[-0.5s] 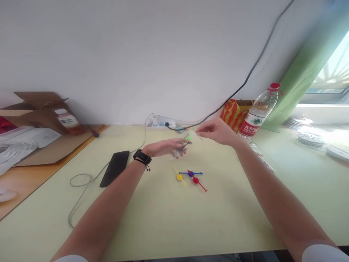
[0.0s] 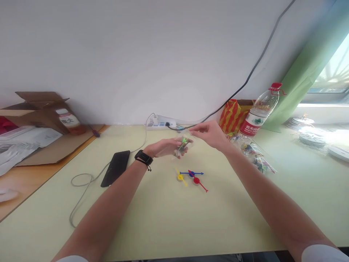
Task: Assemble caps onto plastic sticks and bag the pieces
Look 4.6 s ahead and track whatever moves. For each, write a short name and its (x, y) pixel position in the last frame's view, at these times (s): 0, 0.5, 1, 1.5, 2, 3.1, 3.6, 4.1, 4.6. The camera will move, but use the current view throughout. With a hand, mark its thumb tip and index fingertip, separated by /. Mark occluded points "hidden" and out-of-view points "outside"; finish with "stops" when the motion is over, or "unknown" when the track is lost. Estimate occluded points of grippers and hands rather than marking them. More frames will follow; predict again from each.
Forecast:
small clear plastic bag: (182, 145) (181, 143) (182, 142) (172, 141) (180, 143) (188, 144) stops
green plastic spinner arrow: (184, 141) (177, 148) (175, 149) (171, 143) hidden (188, 153) stops
blue plastic spinner arrow: (191, 173) (191, 173) (191, 173) (191, 173) (193, 170) (200, 119) (192, 128) (190, 137) (188, 144)
red plastic spinner arrow: (196, 180) (196, 180) (196, 180) (196, 180) (203, 176) (195, 126) (189, 135) (185, 141) (186, 147)
left hand: (183, 144)/(193, 142) (181, 141)/(192, 138) (182, 135)/(189, 148) (175, 133)/(176, 138) (187, 152)/(187, 141) (188, 133)/(189, 135) (182, 132)/(187, 131) (183, 131)/(186, 130) (183, 131)/(185, 129)
right hand: (191, 132)/(189, 133) (186, 138)/(184, 141) (193, 140)/(194, 134) (196, 150)/(203, 148) (197, 176)/(194, 171) (198, 123)/(202, 121) (189, 133)/(194, 131) (185, 135)/(191, 141) (193, 132)/(194, 135)

